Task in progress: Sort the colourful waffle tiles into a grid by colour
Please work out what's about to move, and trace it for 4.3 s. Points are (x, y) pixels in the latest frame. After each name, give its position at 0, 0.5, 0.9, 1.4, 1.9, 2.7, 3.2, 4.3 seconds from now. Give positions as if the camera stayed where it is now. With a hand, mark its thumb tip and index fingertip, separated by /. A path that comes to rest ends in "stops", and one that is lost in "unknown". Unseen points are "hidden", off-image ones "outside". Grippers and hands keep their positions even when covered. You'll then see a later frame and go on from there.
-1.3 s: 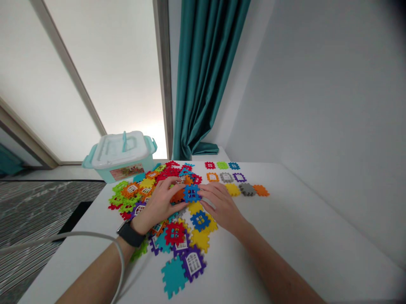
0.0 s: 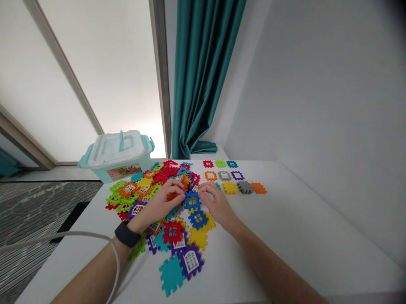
blue waffle tile with window: (192, 200) (191, 198) (189, 194) (191, 196) (196, 193) (228, 175) (242, 169) (246, 163)
left hand: (185, 195)/(184, 200) (185, 197)/(188, 198) (185, 202)/(185, 194) (186, 205)/(186, 190) (192, 204)/(190, 189) (209, 183)/(210, 176) (204, 184)/(203, 179) (203, 186)/(202, 179)
right hand: (198, 192)/(199, 197) (199, 200)/(193, 199) (200, 200)/(193, 197) (192, 205)/(189, 196) (197, 202)/(194, 193) (225, 187)/(222, 178) (241, 178)/(239, 170) (245, 169)/(242, 167)

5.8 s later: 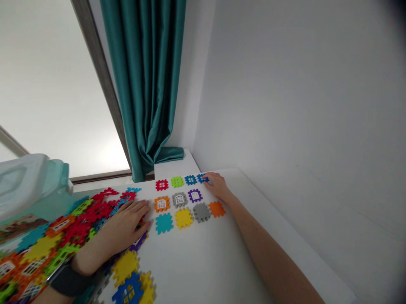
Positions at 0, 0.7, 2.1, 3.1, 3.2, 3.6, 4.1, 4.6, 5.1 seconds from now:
purple waffle tile with white window: hidden hidden (136, 235) (93, 261) (94, 260) (94, 261) (100, 263) (103, 257) (101, 264)
left hand: (148, 222)/(151, 209) (149, 221)/(152, 210) (110, 262)/(121, 248) (94, 274)/(95, 242) (94, 276)/(94, 245) (90, 278)/(89, 249) (94, 281)/(93, 253) (85, 274)/(85, 262) (79, 277)/(85, 266)
right hand: (205, 183)/(202, 180) (202, 183)/(198, 179) (137, 247)/(134, 238) (109, 266)/(84, 257) (108, 270)/(83, 261) (110, 271)/(94, 255) (114, 270)/(100, 253) (114, 266)/(110, 247) (114, 270)/(105, 249)

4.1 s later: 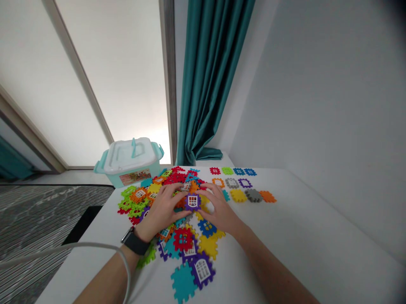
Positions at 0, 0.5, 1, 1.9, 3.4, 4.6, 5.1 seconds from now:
left hand: (189, 211)/(189, 194) (186, 203)/(186, 197) (181, 205)/(184, 201) (188, 214)/(189, 198) (182, 200)/(185, 200) (187, 209)/(187, 197) (185, 200)/(184, 206)
right hand: (200, 208)/(195, 194) (199, 207)/(199, 193) (198, 210)/(195, 194) (195, 216)/(196, 199) (195, 213)/(190, 198) (202, 205)/(196, 205) (198, 200)/(197, 207)

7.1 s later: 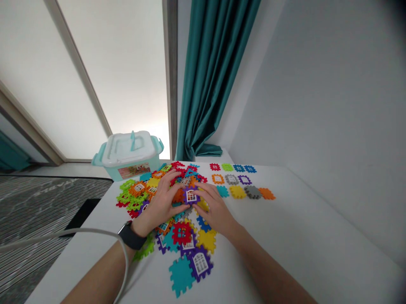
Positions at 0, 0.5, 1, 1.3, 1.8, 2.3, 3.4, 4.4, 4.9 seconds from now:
purple waffle tile with white window: (191, 196) (194, 197) (200, 195) (213, 193) (231, 187) (246, 177) (254, 180) stops
left hand: (188, 203)/(187, 190) (191, 206)/(188, 190) (197, 204)/(194, 188) (211, 201)/(208, 187) (222, 197)/(221, 185) (215, 196)/(214, 196) (214, 199)/(214, 197) stops
right hand: (195, 204)/(191, 195) (195, 205)/(193, 194) (203, 203)/(199, 193) (217, 200)/(214, 192) (235, 195)/(232, 187) (251, 184)/(249, 180) stops

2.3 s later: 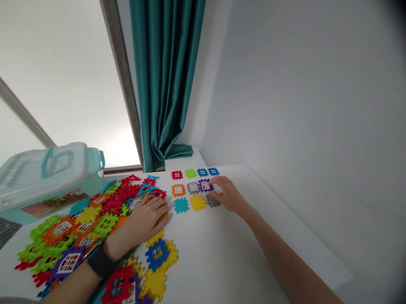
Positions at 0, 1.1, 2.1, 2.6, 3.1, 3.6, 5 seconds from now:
purple waffle tile with white window: (206, 185) (216, 185) (216, 184) (216, 185) (216, 185) (216, 185) (207, 185)

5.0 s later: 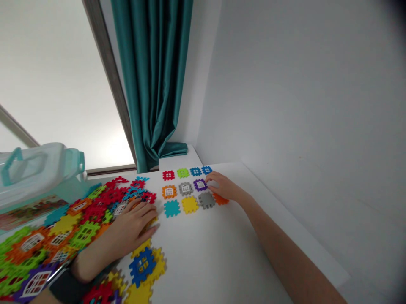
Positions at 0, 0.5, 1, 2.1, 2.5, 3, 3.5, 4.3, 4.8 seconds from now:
solid yellow waffle tile: (142, 247) (142, 247) (142, 247) (142, 247) (142, 247) (135, 239) (124, 240) (128, 246) (130, 242)
left hand: (156, 226)/(159, 220) (151, 225)/(156, 218) (125, 231)/(133, 223) (117, 249)/(127, 235) (115, 246)/(124, 236) (116, 253)/(123, 239) (113, 249)/(117, 244) (116, 259)/(121, 237) (118, 258)/(120, 236)
right hand: (209, 187)/(204, 186) (186, 201)/(177, 196) (156, 226)/(149, 225) (149, 237)/(145, 242) (142, 240)/(143, 242) (143, 233)/(143, 238) (136, 233)/(136, 237) (136, 229)/(144, 240) (138, 226)/(142, 233)

